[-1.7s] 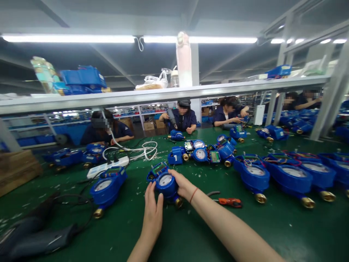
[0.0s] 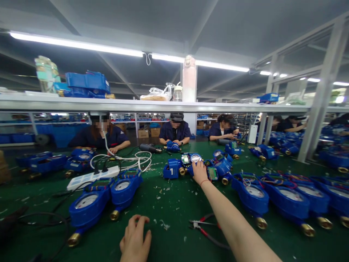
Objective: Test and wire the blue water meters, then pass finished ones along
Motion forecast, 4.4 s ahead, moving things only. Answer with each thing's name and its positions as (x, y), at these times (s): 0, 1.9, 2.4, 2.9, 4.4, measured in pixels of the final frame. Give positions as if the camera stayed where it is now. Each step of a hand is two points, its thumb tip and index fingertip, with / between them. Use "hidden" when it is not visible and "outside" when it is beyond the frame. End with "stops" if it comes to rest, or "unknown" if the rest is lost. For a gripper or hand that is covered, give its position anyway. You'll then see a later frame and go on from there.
blue water meter with loose LCD module: (207, 172) (168, 228) (151, 261) outside outside
right hand: (191, 170)/(193, 163) (181, 239)/(178, 222) (185, 218)/(176, 221) (186, 229)/(176, 227) (184, 243)/(172, 233)

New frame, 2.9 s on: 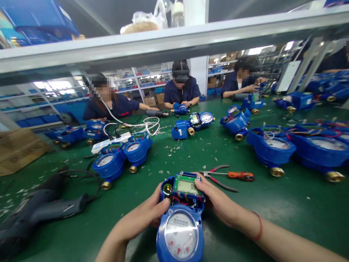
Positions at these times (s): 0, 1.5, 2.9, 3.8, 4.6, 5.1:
blue water meter with loose LCD module: (181, 218) (176, 219) (169, 228) (176, 235) (171, 220) (169, 210)
left hand: (168, 196)/(171, 181) (185, 229)/(194, 197) (164, 190)/(166, 178) (176, 193)/(179, 180) (175, 203)/(183, 188) (183, 204)/(185, 185)
right hand: (195, 180)/(185, 178) (192, 192)/(181, 183) (189, 194)/(182, 183) (197, 178)/(189, 171) unknown

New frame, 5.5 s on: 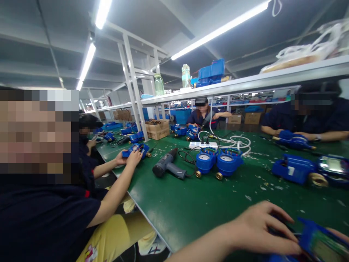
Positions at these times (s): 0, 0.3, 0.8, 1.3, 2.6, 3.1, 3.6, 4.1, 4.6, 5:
blue water meter with loose LCD module: (314, 247) outside (255, 260) (214, 231) (206, 249) (214, 238) (213, 233) (213, 234) (210, 230) (215, 231)
left hand: (300, 249)/(297, 240) (279, 245)/(255, 221) (252, 241)/(219, 190) (212, 219)/(205, 190) outside/(183, 249) (200, 226)/(190, 198) (208, 240)/(198, 203) (209, 243)/(199, 208) (213, 253)/(198, 201) (213, 252)/(200, 200)

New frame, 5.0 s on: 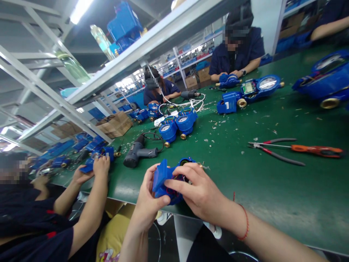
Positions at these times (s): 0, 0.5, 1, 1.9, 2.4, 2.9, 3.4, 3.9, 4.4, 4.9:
blue water meter with loose LCD module: (172, 182) (176, 179) (176, 180) (174, 183) (174, 182) (179, 183) (183, 180) (174, 196) (176, 195) (189, 186)
left hand: (170, 197)/(160, 166) (171, 187)/(159, 164) (170, 196)/(158, 169) (165, 189)/(158, 162) (166, 177)/(165, 160) (175, 176)/(172, 161) (182, 188)/(176, 173) (188, 219)/(158, 205) (177, 229)/(154, 204) (196, 224)/(175, 204)
right hand: (184, 185)/(170, 182) (194, 193)/(188, 195) (184, 200)/(183, 205) (179, 172)/(175, 174) (174, 185)/(178, 182) (181, 171)/(181, 177) (182, 178)/(183, 183) (182, 201)/(175, 201) (195, 189)/(185, 168) (207, 197)/(193, 182)

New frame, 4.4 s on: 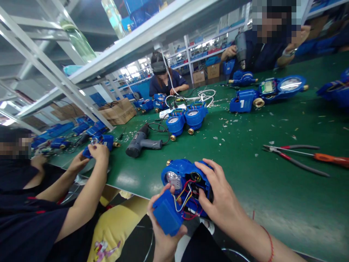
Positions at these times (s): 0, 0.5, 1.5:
blue water meter with loose LCD module: (185, 191) (200, 183) (201, 181)
left hand: (186, 227)/(160, 198) (205, 224)/(181, 199) (195, 227)/(179, 195)
right hand: (206, 187)/(197, 164) (221, 197)/(208, 180) (210, 198)/(203, 192)

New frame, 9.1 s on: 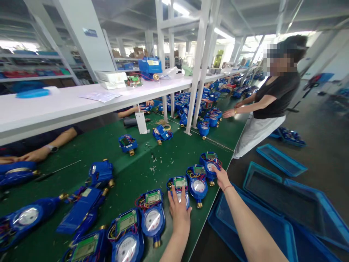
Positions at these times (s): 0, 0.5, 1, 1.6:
bunch of three blue water meters: (197, 182) (197, 183) (193, 179) (189, 174)
left hand: (185, 208)/(183, 187) (178, 192)/(168, 188) (180, 190)/(165, 190) (177, 180)/(161, 183)
right hand: (215, 164)/(213, 165) (219, 179)/(218, 179) (214, 175)/(213, 171) (206, 163)/(205, 161)

